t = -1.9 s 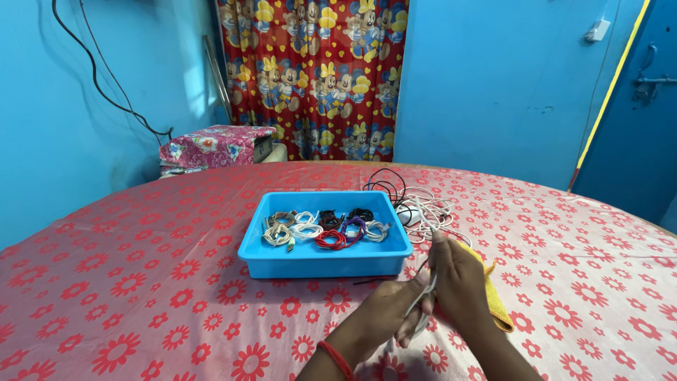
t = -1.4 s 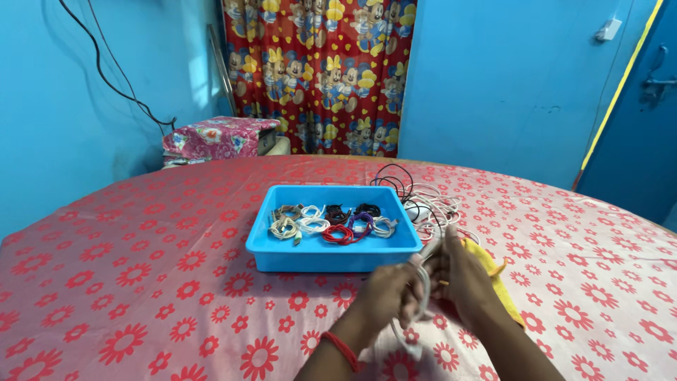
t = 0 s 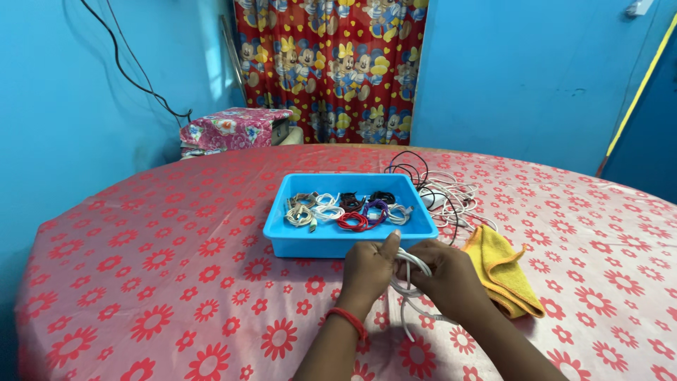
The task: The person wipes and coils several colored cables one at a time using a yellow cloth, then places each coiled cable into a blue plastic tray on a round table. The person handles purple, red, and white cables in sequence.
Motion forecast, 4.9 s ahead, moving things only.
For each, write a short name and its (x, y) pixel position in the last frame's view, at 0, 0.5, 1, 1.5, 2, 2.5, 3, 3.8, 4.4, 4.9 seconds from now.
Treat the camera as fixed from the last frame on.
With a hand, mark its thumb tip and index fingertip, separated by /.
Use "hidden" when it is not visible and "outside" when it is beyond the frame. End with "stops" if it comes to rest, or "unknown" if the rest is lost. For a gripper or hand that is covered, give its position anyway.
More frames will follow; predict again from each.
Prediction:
white coiled power cable: (408, 274) (406, 271) (410, 264) (402, 268) (407, 277) (398, 277) (415, 276) (406, 253) (408, 263) (413, 272)
left hand: (399, 234)/(392, 271) (393, 228)/(388, 271) (407, 246)/(397, 249) (387, 241)/(397, 263) (400, 239)/(397, 279) (381, 225)/(379, 269) (415, 249)/(396, 258) (400, 238)/(396, 236) (402, 242)/(405, 247) (399, 250)/(401, 268)
right hand: (407, 276)/(400, 261) (412, 247)/(403, 252) (426, 243)/(413, 259) (415, 263)/(412, 243) (413, 272)/(409, 262) (400, 273)/(394, 253) (425, 241)/(407, 260) (407, 259)/(406, 250) (413, 259)/(403, 256) (418, 268)/(415, 245)

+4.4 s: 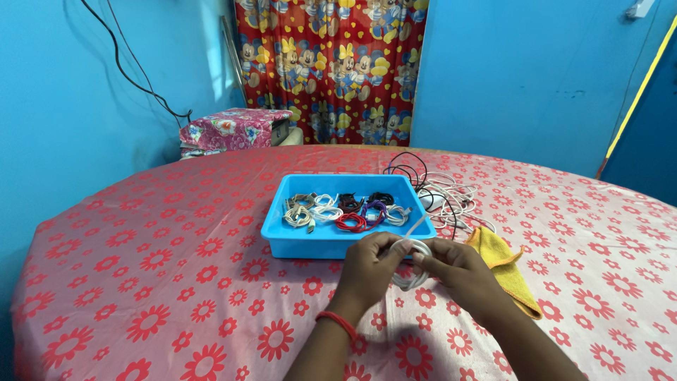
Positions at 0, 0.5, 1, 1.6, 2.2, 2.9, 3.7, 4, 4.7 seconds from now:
white coiled power cable: (410, 264) (416, 273) (417, 274) (418, 267) (401, 267) (404, 280) (403, 276) stops
left hand: (405, 242)/(408, 247) (402, 251)/(404, 269) (416, 264)/(404, 266) (409, 251)/(408, 262) (394, 233)/(396, 258) (402, 246)/(395, 266) (395, 239)/(388, 261) (386, 233)/(382, 252) (389, 236)/(388, 261)
right hand: (416, 260)/(406, 256) (421, 269)/(417, 246) (418, 271)/(419, 264) (429, 256)/(424, 242) (428, 255)/(428, 251) (416, 266)/(415, 261) (421, 260)/(416, 255) (417, 264)/(410, 264) (418, 260)/(411, 255)

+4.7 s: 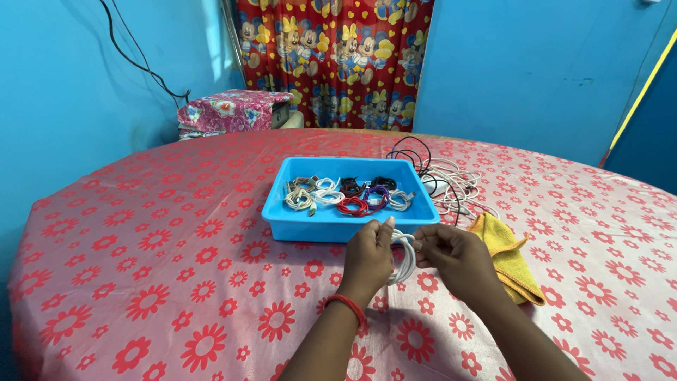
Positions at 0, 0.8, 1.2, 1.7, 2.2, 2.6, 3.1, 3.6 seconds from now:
white coiled power cable: (402, 256) (402, 250) (400, 250) (401, 249) (408, 247) (408, 252) (406, 246) (415, 253)
left hand: (393, 218)/(391, 245) (379, 214)/(384, 233) (378, 215)/(379, 234) (384, 212)/(395, 233) (397, 213)/(396, 237) (399, 218)/(391, 241) (385, 216)/(401, 227) (384, 222)/(415, 235)
right hand: (421, 243)/(414, 238) (418, 245)/(411, 240) (420, 248)/(406, 239) (423, 241)/(418, 243) (411, 247)/(420, 245) (415, 257)/(423, 248) (426, 235)/(423, 237) (432, 239)/(433, 245)

